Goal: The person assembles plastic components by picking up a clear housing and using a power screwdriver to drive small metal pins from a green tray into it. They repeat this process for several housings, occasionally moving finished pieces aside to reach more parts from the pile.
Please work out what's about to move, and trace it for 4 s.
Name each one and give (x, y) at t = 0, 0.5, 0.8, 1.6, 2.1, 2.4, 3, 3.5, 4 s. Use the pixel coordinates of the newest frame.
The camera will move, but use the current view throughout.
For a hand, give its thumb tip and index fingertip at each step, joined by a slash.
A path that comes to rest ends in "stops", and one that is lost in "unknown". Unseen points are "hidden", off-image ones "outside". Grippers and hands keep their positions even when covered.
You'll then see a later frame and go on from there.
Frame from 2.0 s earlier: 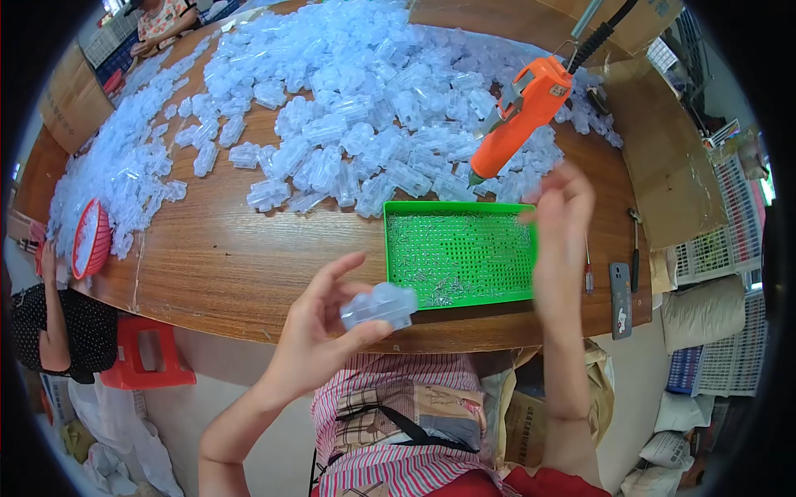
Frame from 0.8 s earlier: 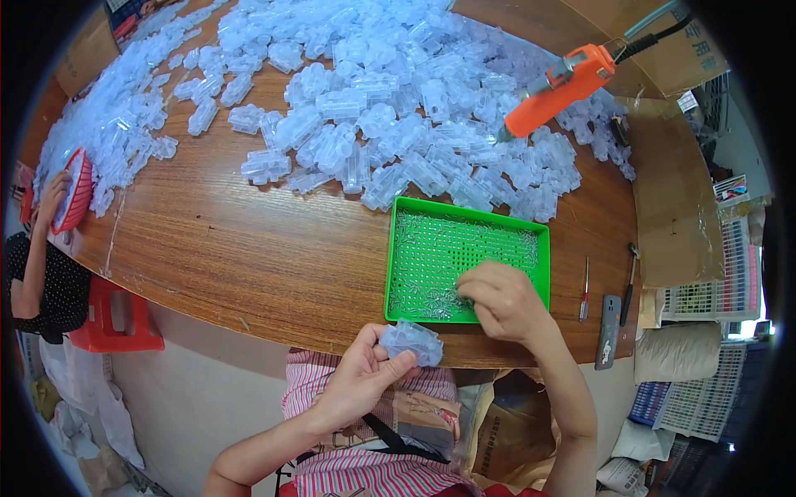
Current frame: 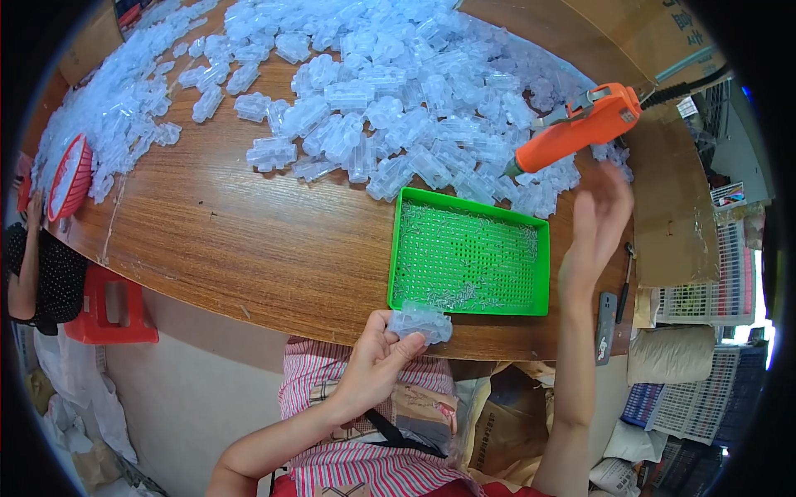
orange power screwdriver: (577, 129) (565, 215) (541, 259) (532, 273) (531, 364) (513, 382) (576, 241) (574, 233) (564, 245)
clear plastic housing: (419, 324) (416, 317) (416, 315) (414, 315) (412, 315) (414, 314) (305, 291) (258, 268) (258, 268)
clear plastic housing: hidden hidden hidden hidden hidden hidden hidden (338, 135) (375, 281)
left hand: (416, 334)/(409, 320) (414, 329)/(406, 314) (416, 331)/(403, 317) (417, 330)/(404, 319) (421, 329)/(408, 316) (425, 330)/(412, 316) (315, 305)/(291, 280) (337, 150)/(328, 117) (349, 288)/(355, 254)
right hand: (583, 193)/(606, 166) (567, 210)/(496, 190) (547, 270)/(476, 226) (546, 282)/(474, 220) (551, 436)/(492, 326) (483, 443)/(470, 338) (535, 236)/(523, 195) (611, 242)/(518, 200) (610, 266)/(513, 217)

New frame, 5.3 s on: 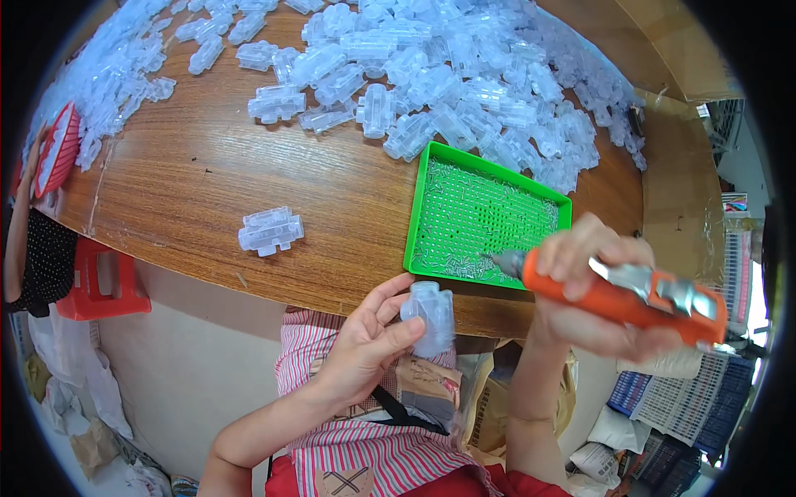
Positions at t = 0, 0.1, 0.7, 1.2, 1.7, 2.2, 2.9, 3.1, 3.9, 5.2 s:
orange power screwdriver: (622, 296) (631, 329) (593, 348) (569, 385) (636, 275) (595, 253) (577, 240) (574, 239) (642, 340) (588, 362)
clear plastic housing: (429, 318) (439, 313) (439, 285) (441, 283) (336, 249) (319, 234) stops
clear plastic housing: (409, 137) (409, 137) (409, 137) (409, 137) (409, 137) (418, 129) (426, 301) (434, 292) (438, 323) (449, 279)
left hand: (422, 326)/(412, 281) (428, 322)/(414, 281) (440, 298)/(413, 280) (442, 296)/(415, 280) (344, 254)/(316, 233) (402, 145)/(409, 127) (404, 297)/(409, 288) (396, 277)/(415, 281) (407, 336)/(434, 304) (450, 294)/(444, 285)
right hand: (670, 359)/(609, 243) (676, 401)/(635, 289) (636, 428)/(568, 307) (568, 453)/(513, 329) (683, 342)/(614, 232) (633, 289)/(551, 206) (612, 270)/(522, 198) (614, 278)/(526, 200) (678, 415)/(651, 306) (598, 446)/(548, 319)

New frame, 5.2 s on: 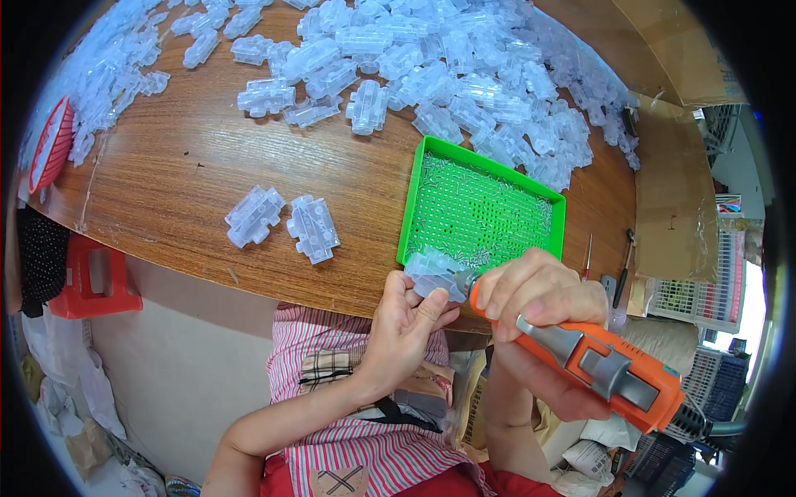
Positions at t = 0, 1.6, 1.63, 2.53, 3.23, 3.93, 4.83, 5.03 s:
orange power screwdriver: (578, 355) (572, 218) (572, 218) (581, 335) (638, 299) (616, 268) (571, 233) (569, 234)
clear plastic housing: (437, 275) (380, 181) stops
clear plastic housing: (367, 107) (413, 284) (409, 285) (427, 278) (400, 262) (359, 235) stops
clear plastic housing: (266, 97) (266, 97) (266, 97) (266, 97) (266, 97) (262, 104) (438, 282) (436, 276)
left hand: (438, 290)/(431, 280) (398, 244)/(411, 255) (406, 268)/(414, 273) (424, 291)/(402, 277) (396, 282)/(367, 264) (271, 122)/(253, 95) (440, 301)/(425, 274) (436, 293)/(412, 275)
right hand: (591, 440)/(537, 312) (606, 242)/(519, 183) (604, 241)/(517, 183) (603, 416)/(540, 292) (692, 365)/(635, 248) (655, 313)/(584, 226) (609, 267)/(522, 192) (610, 274)/(524, 194)

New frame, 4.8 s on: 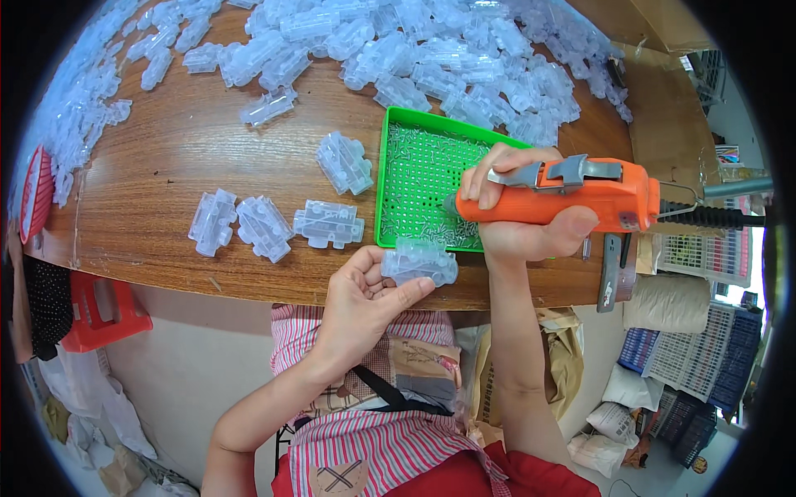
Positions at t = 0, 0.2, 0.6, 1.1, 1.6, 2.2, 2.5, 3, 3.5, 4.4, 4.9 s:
orange power screwdriver: (557, 195) (555, 196) (585, 343) (549, 359) (638, 252) (626, 240) (616, 229) (614, 221) (568, 197) (628, 264) (624, 337)
clear plastic housing: (419, 263) (417, 258) (417, 260) (417, 255) (297, 181) (272, 161) stops
thin clear plastic shell: (269, 106) (269, 106) (269, 106) (269, 106) (269, 106) (204, 107) (133, 48) hidden hidden hidden hidden
clear plastic housing: (285, 68) (285, 68) (285, 68) (285, 68) (285, 68) (285, 68) (285, 68) (279, 65) (391, 284) (414, 283) (411, 262)
left hand: (426, 283)/(409, 256) (421, 275)/(395, 259) (424, 275)/(400, 261) (428, 268)/(403, 257) (307, 203)/(264, 176) (200, 108)/(194, 115) (139, 51)/(133, 57) (289, 73)/(263, 30) (385, 269)/(402, 264) (407, 280)/(407, 257) (400, 253)/(421, 263)
right hand: (605, 231)/(496, 155) (607, 239)/(499, 156) (630, 434)/(552, 298) (534, 453)/(466, 299) (689, 314)/(614, 203) (669, 278)/(596, 191) (658, 275)/(573, 182) (646, 266)/(556, 175) (608, 229)/(503, 161) (680, 351)/(615, 213) (668, 422)/(622, 313)

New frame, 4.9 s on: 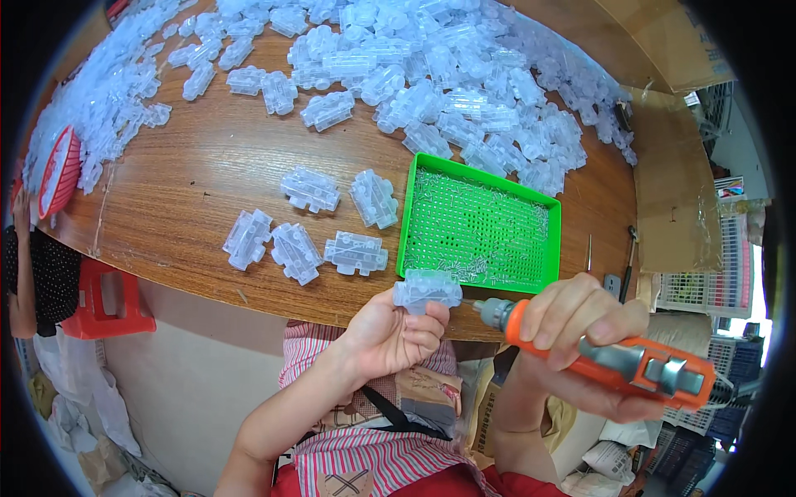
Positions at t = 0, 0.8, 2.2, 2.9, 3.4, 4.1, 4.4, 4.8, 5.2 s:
orange power screwdriver: (609, 352) (578, 344) (614, 280) (563, 216) (556, 216) (601, 328) (619, 335) (604, 390) (596, 379)
clear plastic housing: (427, 292) (435, 287) (324, 215) stops
clear plastic housing: (279, 92) (279, 92) (279, 92) (298, 188) (372, 305) (430, 285) (423, 307) (427, 305) (436, 309)
left hand: (418, 283)/(437, 292) (431, 281)/(440, 290) (297, 107)/(280, 111) (281, 189)/(327, 167) (345, 278)/(384, 272) (424, 292)/(403, 281) (403, 289)/(419, 278) (419, 288)/(470, 297) (428, 292)/(477, 301)
right hand: (653, 426)/(606, 330) (614, 441)/(545, 310) (662, 335)/(584, 241) (597, 245)/(509, 184) (591, 241)/(500, 186) (647, 409)/(587, 295) (671, 412)/(628, 309) (630, 470)/(597, 383) (625, 470)/(574, 370)

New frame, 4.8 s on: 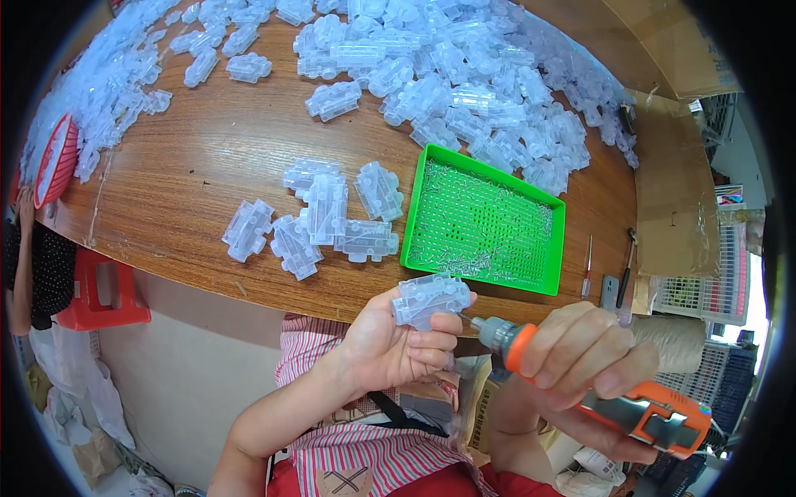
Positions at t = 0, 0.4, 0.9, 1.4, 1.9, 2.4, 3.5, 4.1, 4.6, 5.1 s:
orange power screwdriver: (609, 388) (603, 376) (599, 407) (647, 375) (610, 252) (585, 213) (610, 284) (573, 308) (621, 268) (589, 230)
clear plastic housing: (430, 301) (440, 305) (444, 309) (351, 211) (246, 174) stops
clear plastic housing: (249, 67) (249, 67) (249, 67) (249, 67) (253, 67) (240, 71) (427, 267) (426, 265) (439, 293) (442, 285)
left hand: (423, 283)/(474, 294) (432, 288)/(481, 298) (437, 288)/(457, 314) (322, 178)/(356, 186) (238, 93)/(239, 67) (215, 66)/(235, 64) (429, 291)/(439, 249) (435, 286)/(438, 250) (435, 311)/(450, 277) (442, 312)/(458, 255)
right hand: (633, 466)/(604, 380) (628, 466)/(583, 367) (589, 484)/(555, 393) (643, 461)/(638, 368) (646, 291)/(571, 214) (618, 237)/(529, 180) (675, 348)/(603, 246) (616, 410)/(538, 277) (675, 345)/(602, 224) (630, 265)/(542, 192)

